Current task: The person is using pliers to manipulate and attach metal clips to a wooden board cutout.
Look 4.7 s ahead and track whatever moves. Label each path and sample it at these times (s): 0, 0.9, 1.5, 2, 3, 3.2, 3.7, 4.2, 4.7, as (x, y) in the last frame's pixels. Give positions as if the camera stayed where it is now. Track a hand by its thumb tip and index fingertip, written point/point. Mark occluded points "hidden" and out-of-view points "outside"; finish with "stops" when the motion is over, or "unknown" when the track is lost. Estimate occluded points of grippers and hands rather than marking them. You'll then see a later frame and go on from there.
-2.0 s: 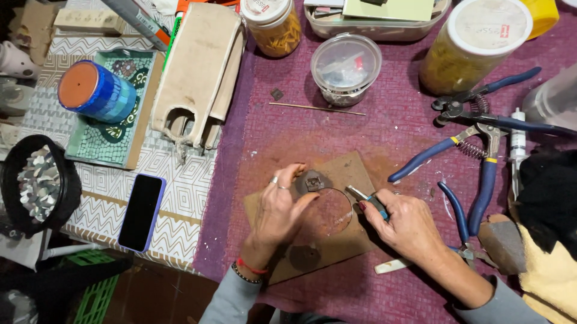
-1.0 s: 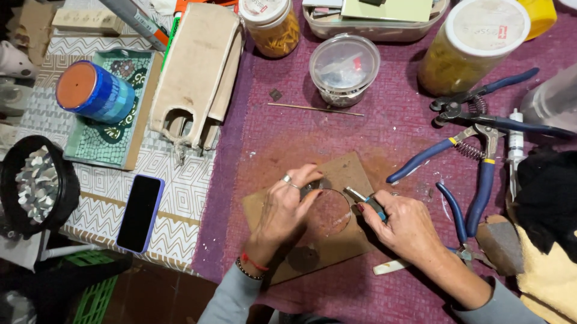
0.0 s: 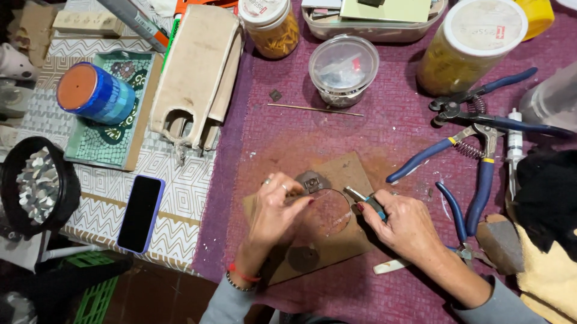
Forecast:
left hand: (307, 200)/(304, 191) (322, 176)/(317, 173) (304, 185)/(305, 182) (307, 190)/(307, 184) (315, 160)/(310, 155) (296, 163)/(305, 160) (310, 195)/(311, 190) (318, 175)/(314, 171) (307, 201)/(308, 194)

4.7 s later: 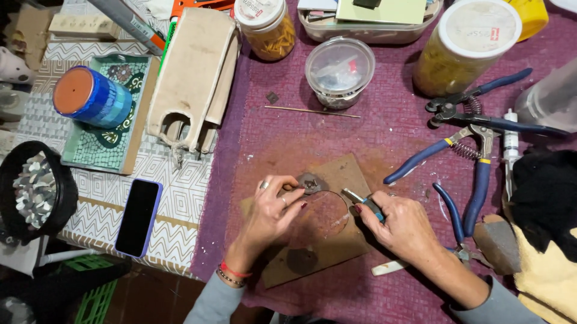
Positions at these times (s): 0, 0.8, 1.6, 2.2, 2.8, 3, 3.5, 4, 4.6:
round metal plate with clip: (309, 184) (309, 185) (304, 195) stops
stubby teal and black screwdriver: (372, 208) (373, 207) (329, 199) (330, 200) (327, 197) (325, 197) (304, 191) (308, 194) (302, 196)
left hand: (303, 202)/(304, 195) (300, 188)/(302, 185) (299, 242)/(288, 207) (330, 272)/(337, 247) (332, 278)/(339, 253) (331, 278)/(337, 255) (319, 273)/(328, 243) (330, 281)/(336, 253) (325, 280)/(331, 252)
right hand: (361, 210)/(379, 216) (362, 209)/(377, 215) (331, 204)/(349, 209) (333, 208)/(350, 209) (333, 204)/(348, 203) (331, 205)/(347, 205) (301, 190)/(317, 207) (305, 192)/(329, 203) (303, 195)/(319, 205)

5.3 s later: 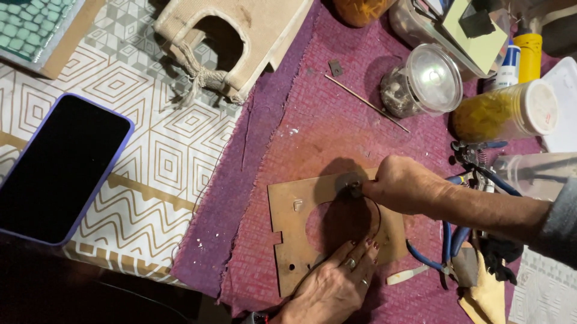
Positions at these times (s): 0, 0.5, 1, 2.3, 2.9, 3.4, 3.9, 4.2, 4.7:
brown board with oval cutout: (338, 229) (338, 229) (338, 229) (338, 229) (338, 229) (338, 229) (355, 195) (342, 161) (292, 180)
stubby teal and black screwdriver: (359, 188) (359, 189) (358, 190) (359, 189) (411, 186) (428, 212) (425, 225) (426, 233) (426, 233)
left hand: (361, 279)/(375, 257) (367, 276)/(379, 249) (365, 279)/(374, 252) (362, 280)/(372, 254) (363, 278)/(373, 255) (377, 274)/(393, 253) (414, 211)/(423, 187) (397, 185)/(401, 161) (294, 183)/(291, 187)
right hand: (369, 188)/(397, 201) (370, 187)/(398, 198) (371, 190)/(395, 198) (373, 190)/(396, 195) (414, 196)/(422, 192) (428, 221)/(434, 213) (425, 235)/(431, 224) (448, 229)/(452, 223) (427, 264)/(459, 234)

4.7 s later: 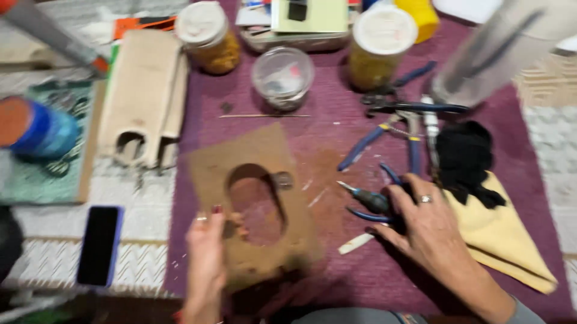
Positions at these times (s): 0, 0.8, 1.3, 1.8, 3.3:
brown board with oval cutout: (256, 205) (269, 211) stops
small blue-handled pliers: (383, 203) (404, 196) (324, 177) (314, 168) (307, 176)
left hand: (219, 213)/(225, 215) (238, 227)/(240, 211) (249, 254)/(237, 210) (258, 247)/(237, 204) (236, 221)/(217, 230)
right hand: (376, 227)/(390, 185) (403, 220)/(393, 163) (337, 147)/(347, 137) (351, 130)/(327, 132) (327, 149)/(318, 145)

